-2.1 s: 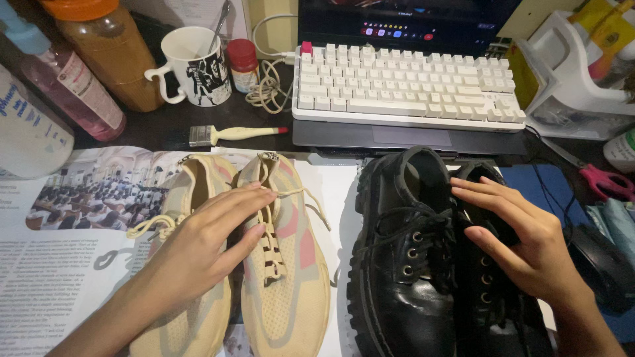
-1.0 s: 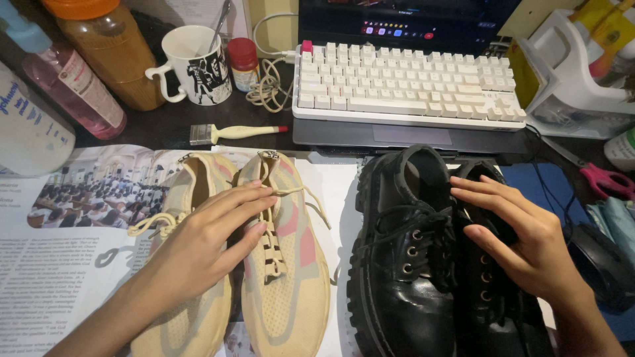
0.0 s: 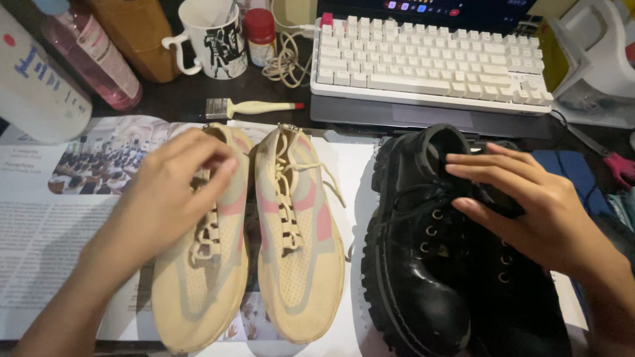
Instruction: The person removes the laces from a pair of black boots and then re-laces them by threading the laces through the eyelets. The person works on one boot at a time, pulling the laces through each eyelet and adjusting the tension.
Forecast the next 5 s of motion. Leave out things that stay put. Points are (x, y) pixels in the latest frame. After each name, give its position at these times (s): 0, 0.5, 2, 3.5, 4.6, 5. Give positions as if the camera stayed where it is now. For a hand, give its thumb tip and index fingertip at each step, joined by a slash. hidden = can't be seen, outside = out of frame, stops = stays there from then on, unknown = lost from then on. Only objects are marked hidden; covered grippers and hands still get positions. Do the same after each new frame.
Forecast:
beige and pink sneaker: (203, 243) (196, 246) (24, 236) (35, 230) stops
beige and pink sneaker: (298, 233) (292, 234) (95, 243) (138, 237) stops
black leather boot: (419, 241) (419, 241) (419, 241) (339, 232) (324, 249) (320, 247)
black leather boot: (511, 258) (511, 258) (511, 258) (438, 245) (422, 256) (422, 256)
black bootlace: (446, 213) (446, 213) (446, 213) (446, 213) (343, 210) (346, 211)
left hand: (232, 165)/(230, 156) (271, 185)/(213, 169) (95, 159)/(74, 153) (360, 196)/(351, 168) (238, 215)/(238, 206) (317, 216)/(339, 192)
right hand: (455, 210)/(453, 176) (335, 201)/(302, 187) (146, 201)/(131, 178) (412, 198)/(414, 185) (375, 211)/(371, 196) (357, 210)/(361, 199)

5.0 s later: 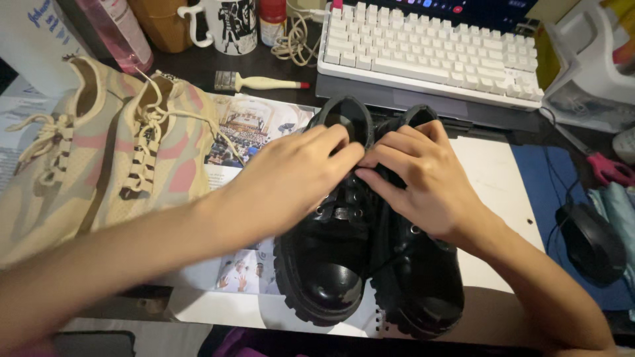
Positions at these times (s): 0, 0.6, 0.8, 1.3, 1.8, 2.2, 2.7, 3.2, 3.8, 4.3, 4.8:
black bootlace: (352, 178) (349, 178) (352, 178) (353, 177) (354, 177) (347, 168) (354, 174) (352, 173) (352, 173) (350, 165) (352, 166)
left hand: (325, 179)/(347, 156) (328, 110)/(320, 94) (343, 169)/(334, 161) (342, 180)/(338, 163) (341, 177)/(340, 155) (310, 144)/(307, 142) (345, 172)/(343, 159) (340, 175)/(337, 165) (338, 182)/(336, 168) (269, 101)/(241, 117) (256, 127)/(258, 125)
right hand: (363, 177)/(367, 166) (364, 178)/(371, 168) (364, 177)/(369, 167) (364, 179)/(368, 172) (363, 177)/(368, 172) (366, 181)/(376, 173) (363, 183)/(369, 167) (366, 177)/(370, 166) (365, 178)/(370, 163) (411, 155)/(425, 165) (567, 65)/(562, 72)

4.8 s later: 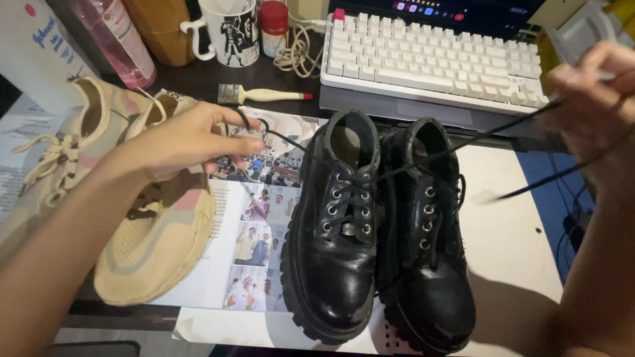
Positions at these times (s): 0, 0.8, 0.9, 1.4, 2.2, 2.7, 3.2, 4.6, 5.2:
black bootlace: (355, 182) (356, 189) (356, 188) (357, 192) (355, 192) (348, 181) (339, 181) (372, 190) (376, 185)
left hand: (258, 143)/(261, 140) (348, 190)/(346, 178) (346, 191)/(348, 179) (342, 193)/(345, 173) (339, 188)/(338, 182) (318, 182)/(290, 175) (168, 65)/(139, 42) (351, 196)/(348, 186) (350, 198)/(348, 190)
right hand: (571, 83)/(566, 90) (388, 208)/(382, 188) (371, 203)/(368, 190) (369, 195)/(371, 184) (373, 204)/(372, 186) (372, 215)/(378, 192) (374, 211)/(378, 194) (407, 210)/(406, 206) (561, 170)/(566, 141)

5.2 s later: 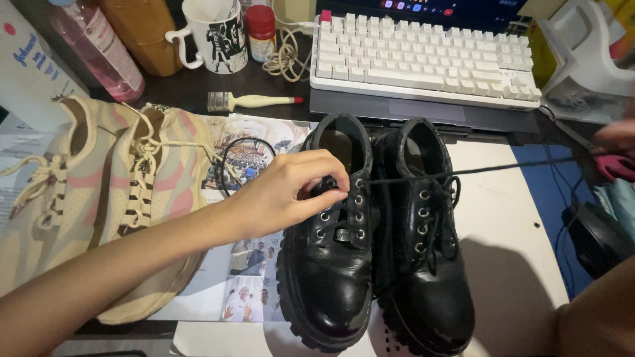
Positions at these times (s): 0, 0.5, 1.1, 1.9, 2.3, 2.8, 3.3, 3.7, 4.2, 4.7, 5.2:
black bootlace: (369, 182) (348, 191) (342, 184) (345, 192) (339, 192) (339, 191) (329, 189) (311, 194) (336, 202) (331, 201) (306, 198)
left hand: (341, 199)/(339, 190) (339, 198)/(343, 180) (333, 175)/(333, 165) (340, 200)/(332, 194) (334, 212)/(316, 219) (316, 191)/(311, 219) (295, 168)/(296, 211) (231, 196)/(220, 226) (307, 228)/(324, 178) (295, 216)/(307, 186) (230, 168)/(229, 145)
right hand: (558, 157)/(562, 128) (453, 169)/(432, 147) (365, 178)/(355, 169) (359, 190)/(359, 182) (362, 189)/(365, 183) stops

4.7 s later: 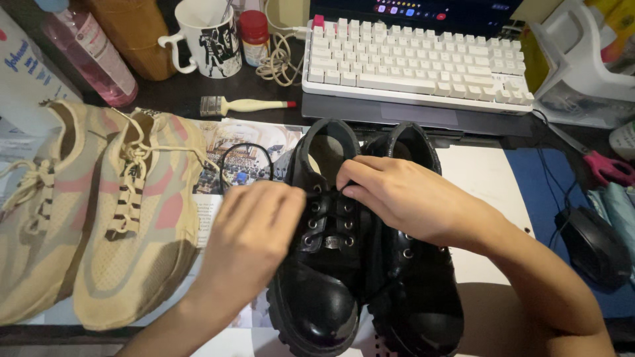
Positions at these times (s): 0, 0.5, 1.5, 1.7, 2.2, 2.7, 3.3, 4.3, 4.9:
black bootlace: (317, 206) (293, 204) (313, 199) (297, 201) (298, 208) (328, 207) (337, 208) (334, 211) (348, 203)
left hand: (282, 222)/(293, 192) (217, 175)/(215, 152) (293, 207)/(290, 194) (247, 194)/(258, 176) (250, 185)/(247, 157) (327, 210)/(323, 178) (323, 214)/(325, 194) (324, 213)/(322, 189) (323, 208)/(319, 194)
right hand: (348, 197)/(349, 187) (347, 198)/(350, 191) (345, 201)/(347, 192) (349, 200)/(357, 192) (337, 212)/(356, 194) (337, 206)/(337, 193) (355, 220)/(366, 215) (343, 232)/(339, 193) (430, 216)/(445, 216)

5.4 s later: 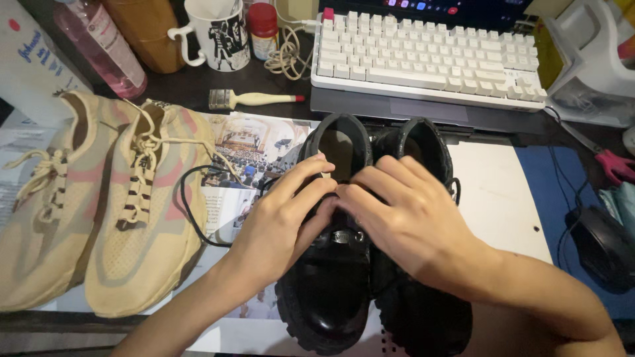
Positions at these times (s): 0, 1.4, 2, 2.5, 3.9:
black bootlace: (340, 208) (361, 202) (339, 207) (362, 208) (354, 202)
right hand: (343, 214)/(344, 194) (446, 227)/(442, 220) (355, 222)/(348, 202) (415, 215)/(415, 207) (368, 204)/(362, 185)

